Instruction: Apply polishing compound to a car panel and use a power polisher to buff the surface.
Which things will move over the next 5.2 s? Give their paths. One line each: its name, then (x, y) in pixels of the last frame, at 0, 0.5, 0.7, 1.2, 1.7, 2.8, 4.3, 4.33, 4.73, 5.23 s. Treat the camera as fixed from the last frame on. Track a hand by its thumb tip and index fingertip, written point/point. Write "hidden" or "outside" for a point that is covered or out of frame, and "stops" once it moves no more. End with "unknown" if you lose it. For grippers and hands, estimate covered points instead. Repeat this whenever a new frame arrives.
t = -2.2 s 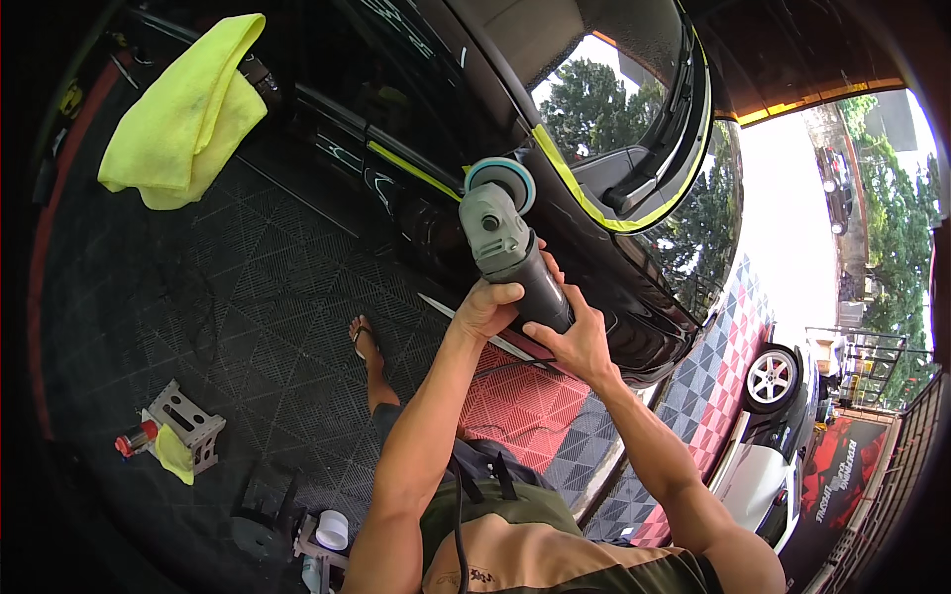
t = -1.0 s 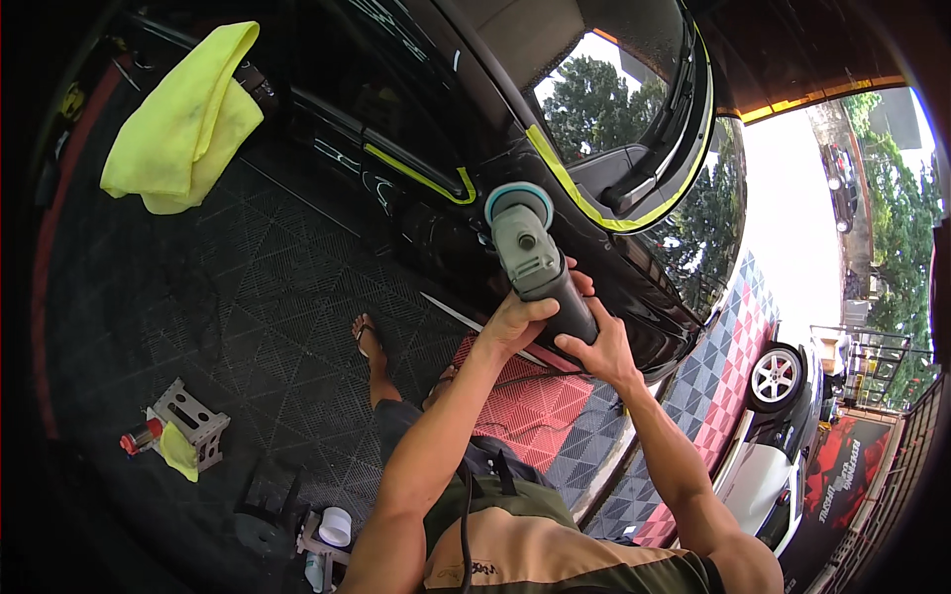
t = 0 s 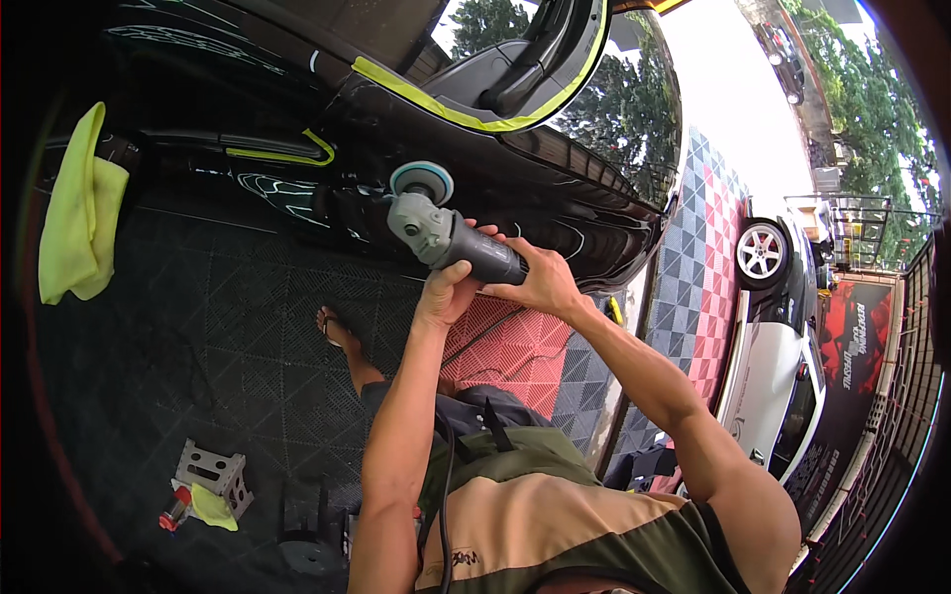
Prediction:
gray and black power polisher with blue pad: (446, 238) (481, 243) (527, 246) (520, 242) (569, 231) (471, 238) (468, 255) (484, 254) (457, 256) (482, 263)
left hand: (471, 263)/(474, 217) (512, 268)/(509, 223) (560, 274)/(555, 232) (557, 264)/(542, 224) (601, 245)/(578, 223) (488, 250)/(488, 214) (494, 263)/(489, 236) (510, 265)/(502, 240) (481, 264)/(480, 241) (511, 271)/(502, 251)
right hand: (489, 291)/(505, 238) (524, 290)/(535, 244) (565, 294)/(577, 251) (568, 282)/(568, 239) (600, 277)/(588, 257) (513, 283)/(517, 247) (507, 299)/(508, 276) (518, 301)/(517, 278) (495, 301)/(494, 278) (515, 309)/(508, 289)

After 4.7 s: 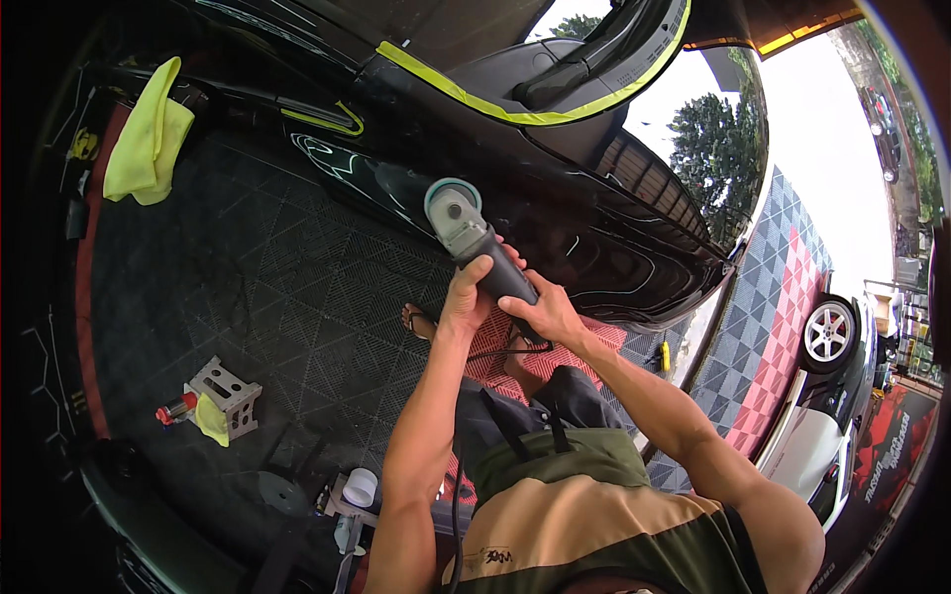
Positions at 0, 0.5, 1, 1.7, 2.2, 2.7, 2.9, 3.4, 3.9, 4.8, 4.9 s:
gray and black power polisher with blue pad: (475, 245) (501, 258) (540, 272) (400, 208) (404, 196) (397, 180) (391, 167) (441, 149) (396, 135) (473, 213) (452, 199)
left hand: (488, 255)/(501, 235) (521, 270)/(524, 251) (561, 285)/(562, 266) (389, 228)/(426, 183) (389, 219)/(424, 169) (381, 198)/(420, 152) (373, 189)/(416, 142) (450, 143)/(468, 132) (416, 130)/(434, 150) (496, 224)/(496, 223) (483, 213)/(486, 213)
right hand: (503, 299)/(517, 278) (524, 313)/(530, 293) (557, 326)/(558, 310) (440, 265)/(469, 228) (443, 258)/(472, 209) (434, 244)/(469, 197) (422, 238)/(465, 194) (469, 210)/(476, 209) (414, 214)/(419, 214) (458, 283)/(465, 260) (441, 283)/(454, 259)

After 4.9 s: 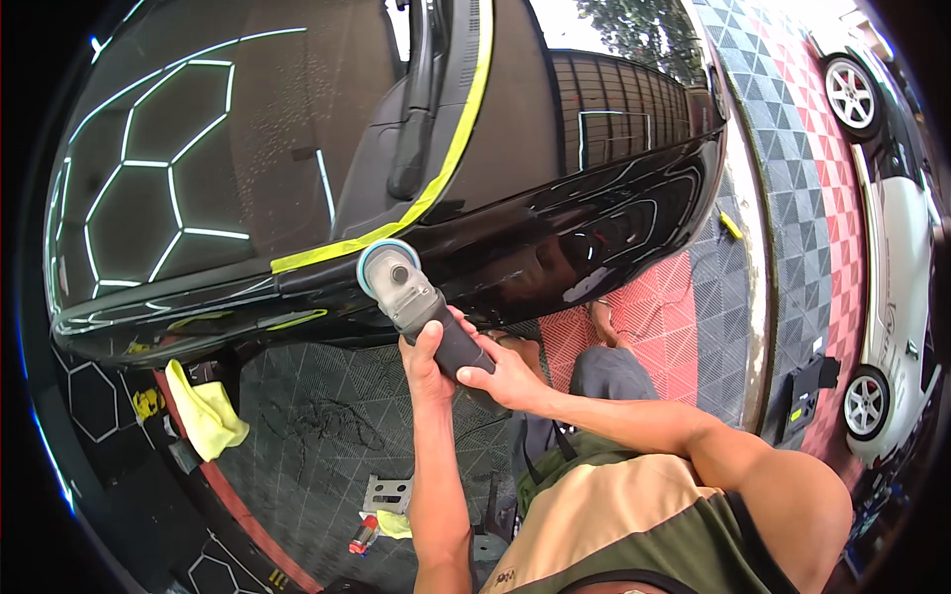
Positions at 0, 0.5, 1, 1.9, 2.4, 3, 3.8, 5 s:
gray and black power polisher with blue pad: (419, 309) (540, 279) (421, 316) (409, 320) (519, 282) (515, 285) (528, 276) (355, 331)
left hand: (438, 321)/(449, 300) (562, 292)/(560, 280) (432, 336)/(444, 301) (415, 330)/(430, 304) (536, 302)/(533, 288) (532, 301)/(532, 290) (547, 286)/(548, 276) (357, 337)/(374, 311)
right hand: (460, 372)/(465, 332) (550, 340)/(534, 321) (456, 382)/(468, 321) (458, 429)/(434, 394) (510, 343)/(497, 329) (502, 340)/(496, 328) (527, 333)/(518, 329) (385, 375)/(399, 371)

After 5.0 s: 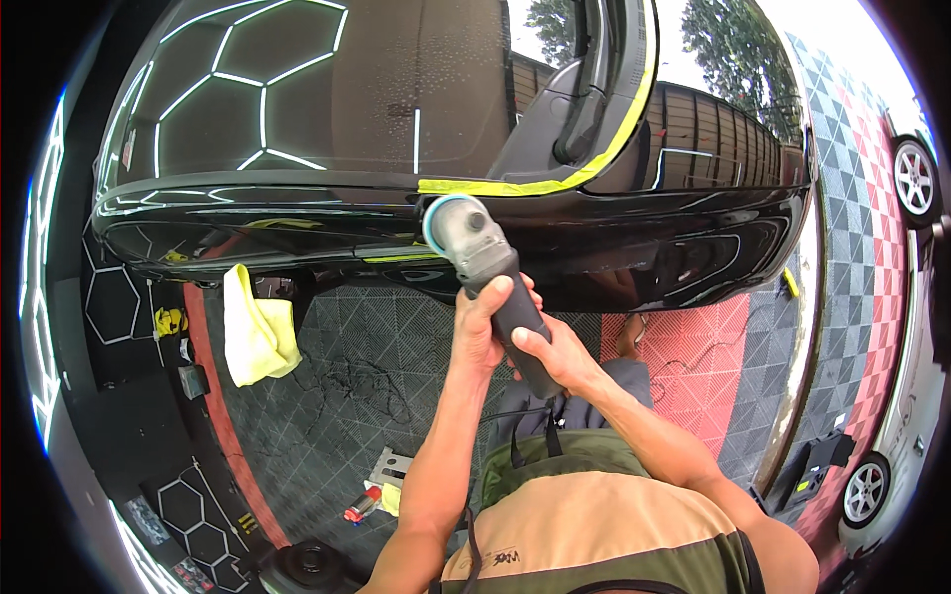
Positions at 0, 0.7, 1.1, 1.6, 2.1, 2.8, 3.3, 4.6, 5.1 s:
gray and black power polisher with blue pad: (490, 276) (555, 274) (553, 277) (508, 272) (655, 260) (637, 260) (574, 256) (512, 259) (494, 254)
left hand: (504, 279)/(513, 262) (573, 283)/(578, 282) (573, 292)/(579, 279) (520, 295)/(530, 246) (682, 278)/(672, 232) (657, 283)/(642, 231) (588, 281)/(578, 226) (513, 284)/(525, 228) (494, 281)/(510, 227)
right hand: (517, 326)/(513, 330) (563, 335)/(546, 337) (568, 333)/(558, 327) (552, 320)/(569, 280) (698, 293)/(695, 254) (684, 285)/(688, 236) (628, 281)/(638, 229) (570, 288)/(591, 241) (560, 287)/(579, 241)

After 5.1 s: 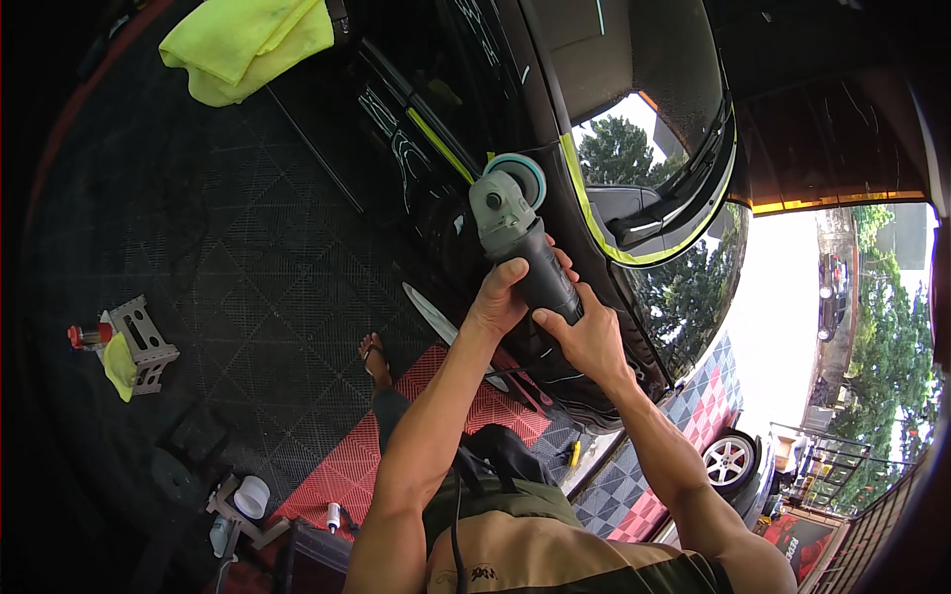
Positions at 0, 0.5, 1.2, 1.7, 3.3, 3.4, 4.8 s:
gray and black power polisher with blue pad: (516, 239) (528, 249) (549, 290) (547, 285) (534, 266) (536, 261) (510, 268)
left hand: (522, 259)/(552, 236) (538, 269)/(559, 246) (564, 307)/(575, 278) (562, 306)/(571, 274) (563, 275)/(542, 271) (563, 272)/(541, 269) (545, 284)/(525, 291)
right hand: (538, 314)/(568, 296) (545, 315)/(568, 299) (586, 399)/(583, 350) (587, 399)/(570, 369) (537, 320)/(487, 311) (534, 317)/(484, 310) (477, 316)/(444, 304)

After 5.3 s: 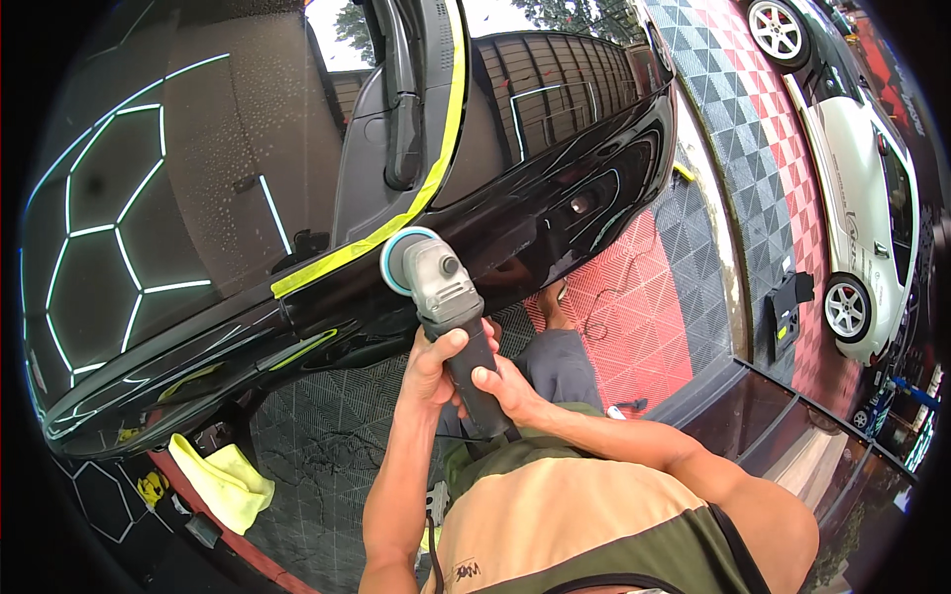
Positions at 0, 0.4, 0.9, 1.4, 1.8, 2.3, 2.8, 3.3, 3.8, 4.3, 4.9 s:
gray and black power polisher with blue pad: (450, 313) (475, 297) (528, 263) (510, 274) (523, 261) (494, 285) (480, 283) (419, 330) (396, 332) (401, 339) (404, 338)
left hand: (459, 332)/(479, 315) (489, 312)/(500, 289) (545, 271)/(547, 255) (526, 285)/(532, 263) (540, 270)/(543, 249) (511, 298)/(513, 267) (494, 294)/(502, 268) (433, 356)/(436, 305) (408, 363)/(411, 310) (417, 367)/(424, 324) (418, 363)/(426, 321)
right hand: (478, 368)/(457, 373) (503, 347)/(483, 353) (558, 308)/(531, 323) (540, 320)/(517, 317) (553, 306)/(529, 310) (529, 327)/(510, 330) (520, 327)/(503, 338) (459, 375)/(450, 355) (437, 372)/(431, 345) (452, 381)/(432, 326) (448, 376)/(442, 373)

